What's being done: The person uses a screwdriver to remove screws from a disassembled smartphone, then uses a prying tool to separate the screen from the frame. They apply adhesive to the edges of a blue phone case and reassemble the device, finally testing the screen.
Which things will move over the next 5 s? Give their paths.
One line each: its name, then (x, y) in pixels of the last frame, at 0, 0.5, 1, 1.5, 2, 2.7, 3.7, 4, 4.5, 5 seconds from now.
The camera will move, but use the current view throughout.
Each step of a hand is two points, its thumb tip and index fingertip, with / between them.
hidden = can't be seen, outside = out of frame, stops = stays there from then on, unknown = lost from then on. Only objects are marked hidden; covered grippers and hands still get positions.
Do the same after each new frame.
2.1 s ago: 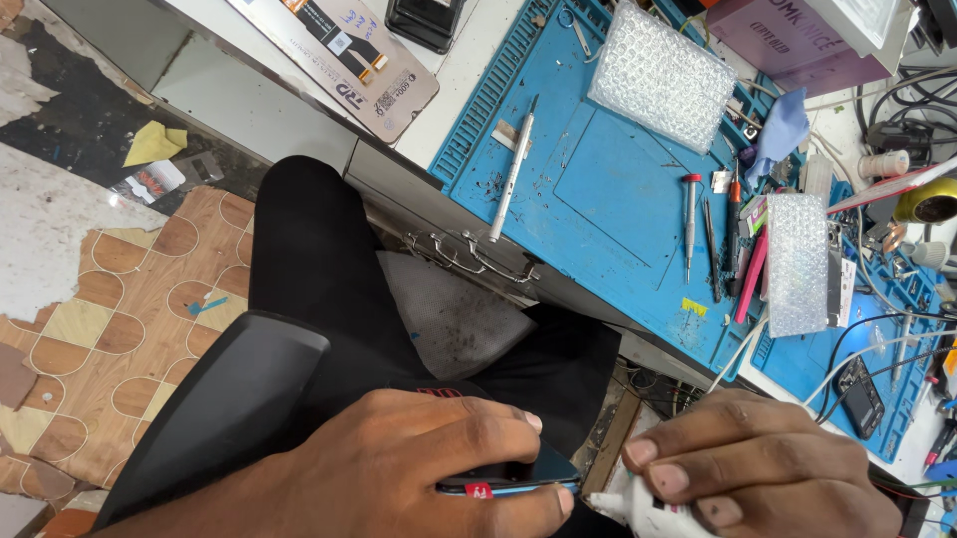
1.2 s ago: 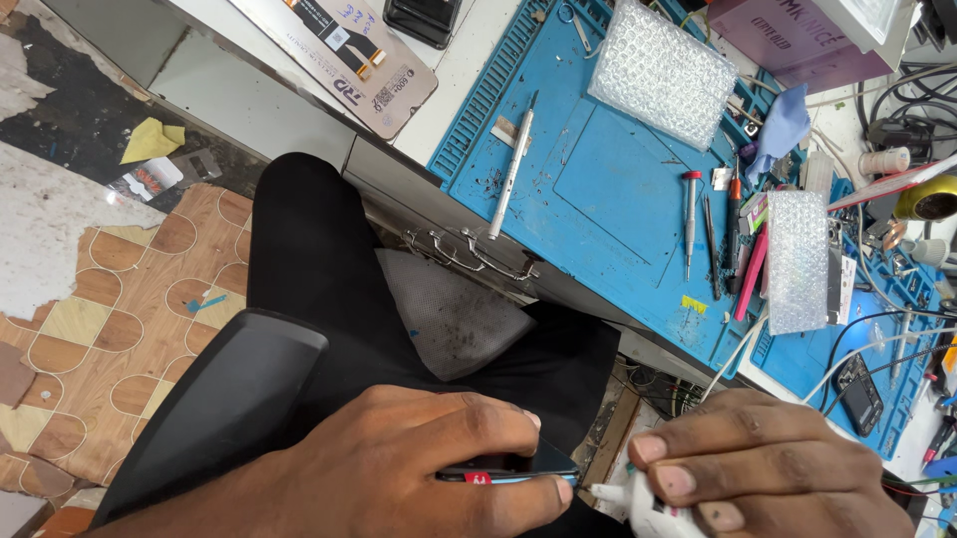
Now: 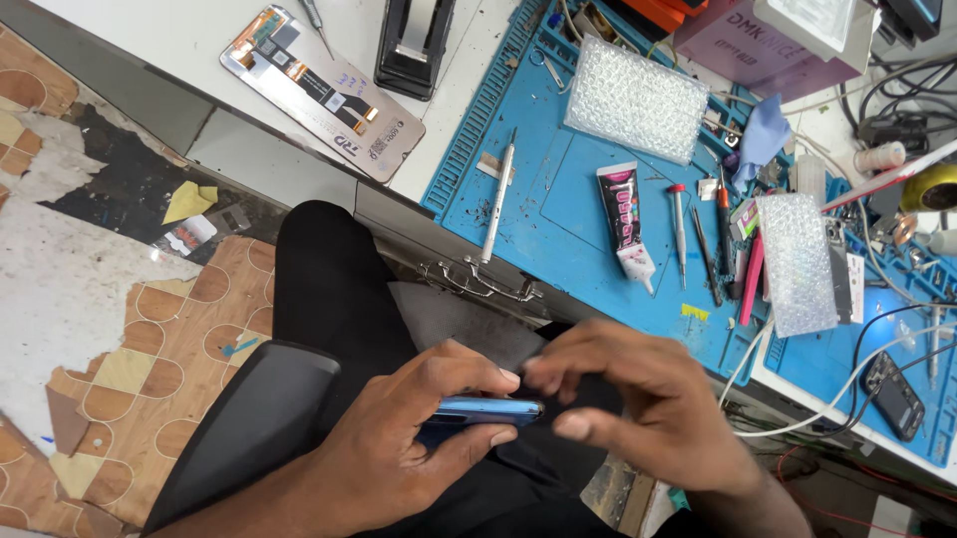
blue smartphone: (478, 414) (466, 411) (466, 418) (464, 422) (458, 426) (483, 361) (487, 368) (489, 383) (476, 391) (455, 400)
left hand: (506, 440)/(502, 375) (495, 434)/(491, 379) (490, 444)/(481, 398) (488, 503)/(492, 489) (504, 505)/(477, 455) (440, 377)/(437, 272) (440, 324)/(433, 329) (446, 325)/(458, 311) (440, 327)/(454, 304) (431, 341)/(443, 285)
right hand: (570, 417)/(552, 374) (535, 410)/(524, 397) (543, 406)/(510, 397) (565, 414)/(526, 383) (536, 475)/(491, 396) (505, 326)/(467, 341) (537, 338)/(427, 356) (538, 345)/(429, 362) (526, 420)/(448, 354) (448, 492)/(423, 368)

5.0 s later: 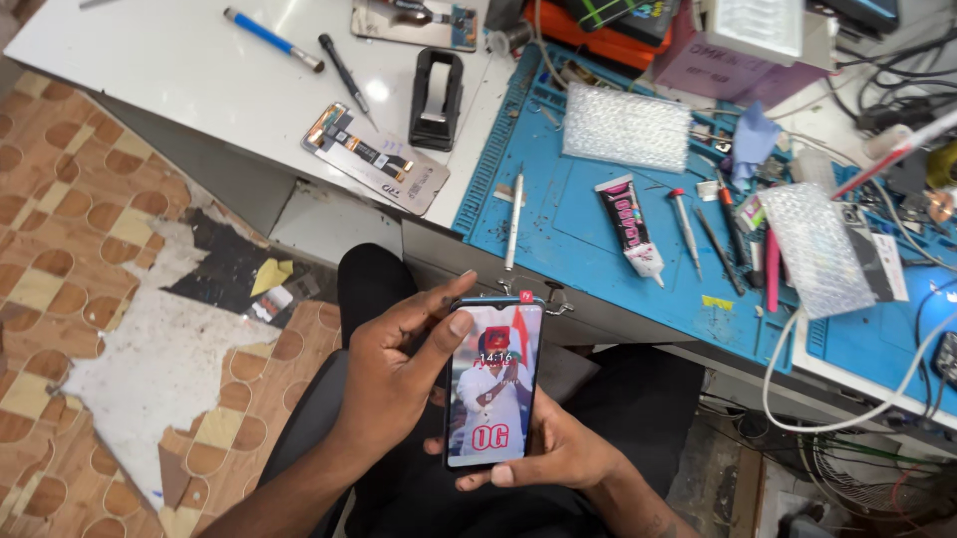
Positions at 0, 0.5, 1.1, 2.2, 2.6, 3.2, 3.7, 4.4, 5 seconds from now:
blue smartphone: (492, 383) (456, 353) (456, 406) (428, 313) (399, 280) (265, 416) (191, 481) outside outside
left hand: (463, 323)/(471, 284) (435, 296)/(434, 261) (443, 354)/(431, 306) (367, 258)/(390, 233) (329, 265)/(358, 234) (172, 451)/(216, 371) (104, 492)/(166, 408) outside outside
right hand: (495, 469)/(466, 368) (460, 455)/(432, 368) (475, 483)/(438, 451) (445, 356)/(423, 329) (433, 294)/(404, 281) (296, 445)/(288, 387) (251, 482)/(207, 443) (41, 423)/outside outside

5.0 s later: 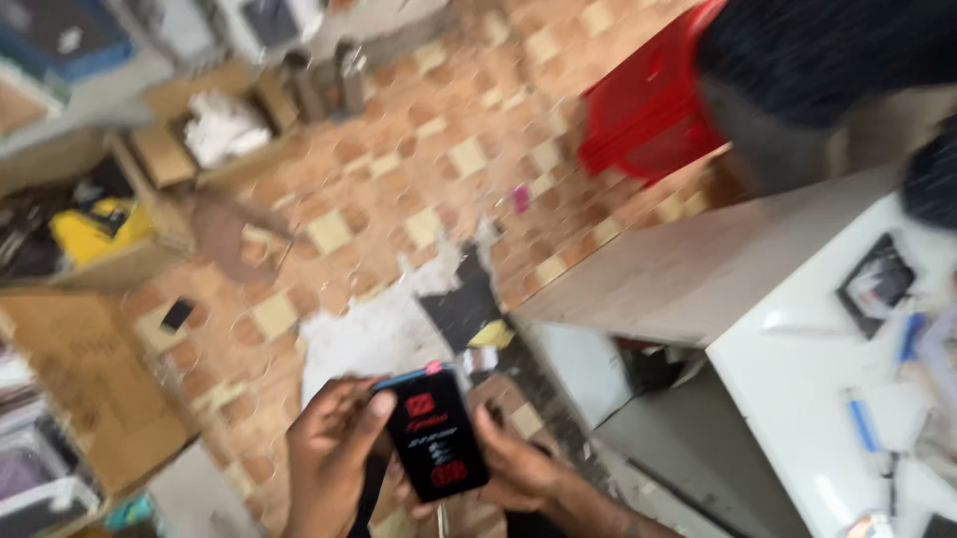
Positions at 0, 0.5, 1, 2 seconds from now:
blue smartphone: (431, 430) (552, 224) outside outside

